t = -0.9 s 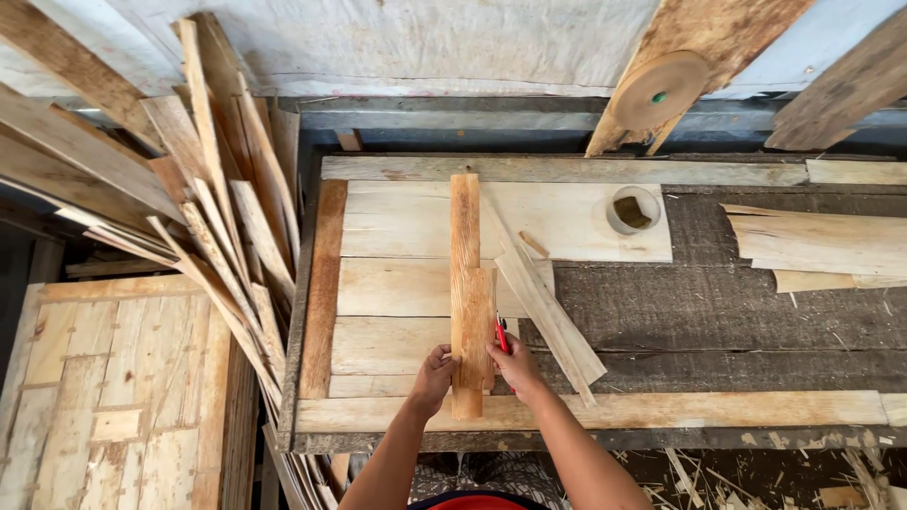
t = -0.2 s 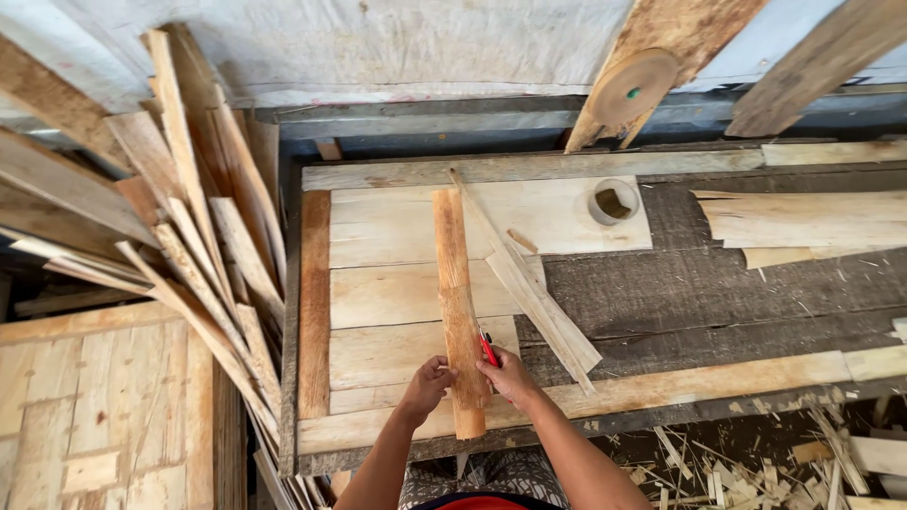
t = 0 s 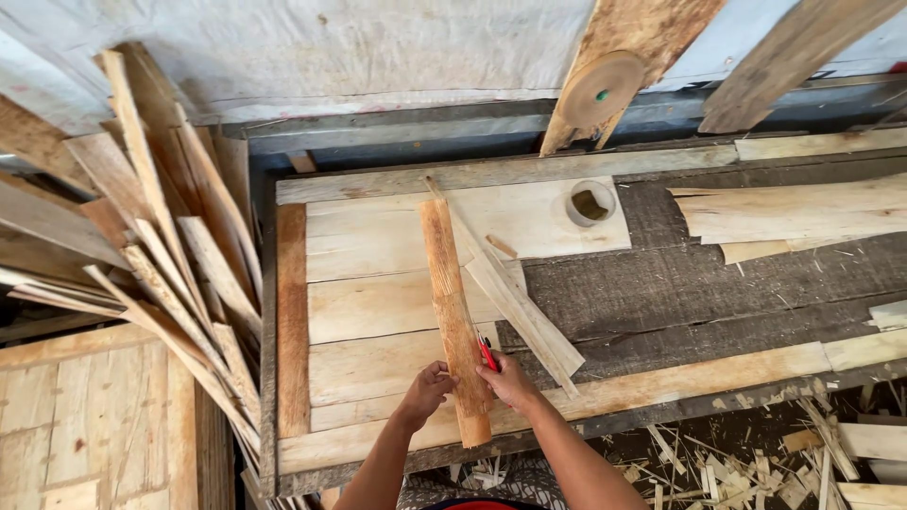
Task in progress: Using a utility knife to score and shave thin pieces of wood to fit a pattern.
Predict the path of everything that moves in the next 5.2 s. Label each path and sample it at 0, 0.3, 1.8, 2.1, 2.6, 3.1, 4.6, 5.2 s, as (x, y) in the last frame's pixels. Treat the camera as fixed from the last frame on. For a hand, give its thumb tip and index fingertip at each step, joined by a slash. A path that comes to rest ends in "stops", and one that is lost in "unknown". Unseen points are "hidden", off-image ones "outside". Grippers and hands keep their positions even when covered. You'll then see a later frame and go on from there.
narrow orange-brown wood strips: (455, 323) (493, 319) (615, 293) (602, 302) (617, 278) (594, 261) outside outside
red utility knife: (489, 356) (528, 349) (646, 328) (648, 330) (672, 306) (632, 287) outside (862, 273)
left hand: (458, 377)/(455, 375) (502, 374)/(502, 366) (622, 335)/(616, 334) (618, 327)/(616, 334) (630, 306)/(631, 311) (606, 293)/(605, 285) (810, 304)/(799, 302) (770, 267)/(747, 262)
right hand: (476, 366)/(474, 359) (519, 360)/(516, 352) (639, 334)/(630, 326) (644, 336)/(637, 330) (667, 309)/(662, 307) (625, 295)/(620, 296) (906, 304)/(895, 310) (853, 264)/(846, 260)

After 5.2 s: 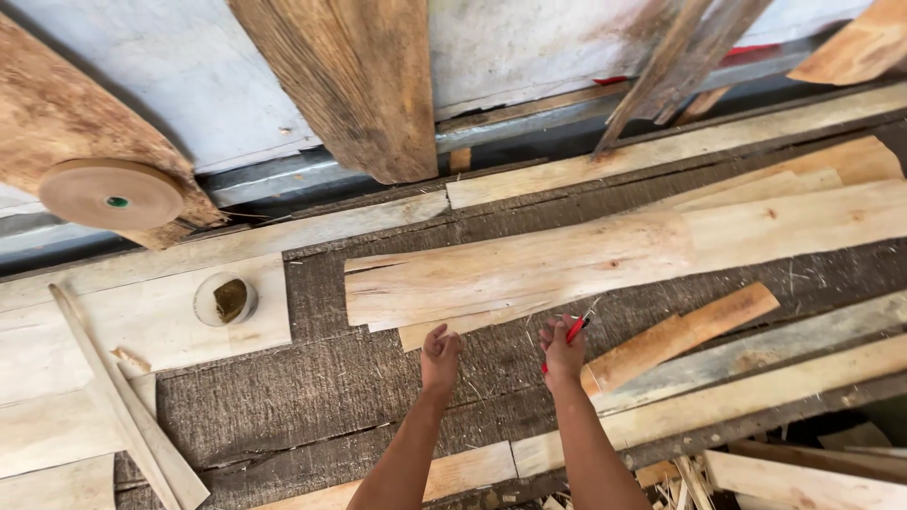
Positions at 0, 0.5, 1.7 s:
red utility knife: (572, 331) (565, 315) (559, 307)
left hand: (458, 334)/(448, 325) (401, 322)/(396, 327) (367, 340)/(368, 344)
right hand: (560, 323)/(564, 314) (555, 299)/(551, 301) (548, 292)/(541, 299)

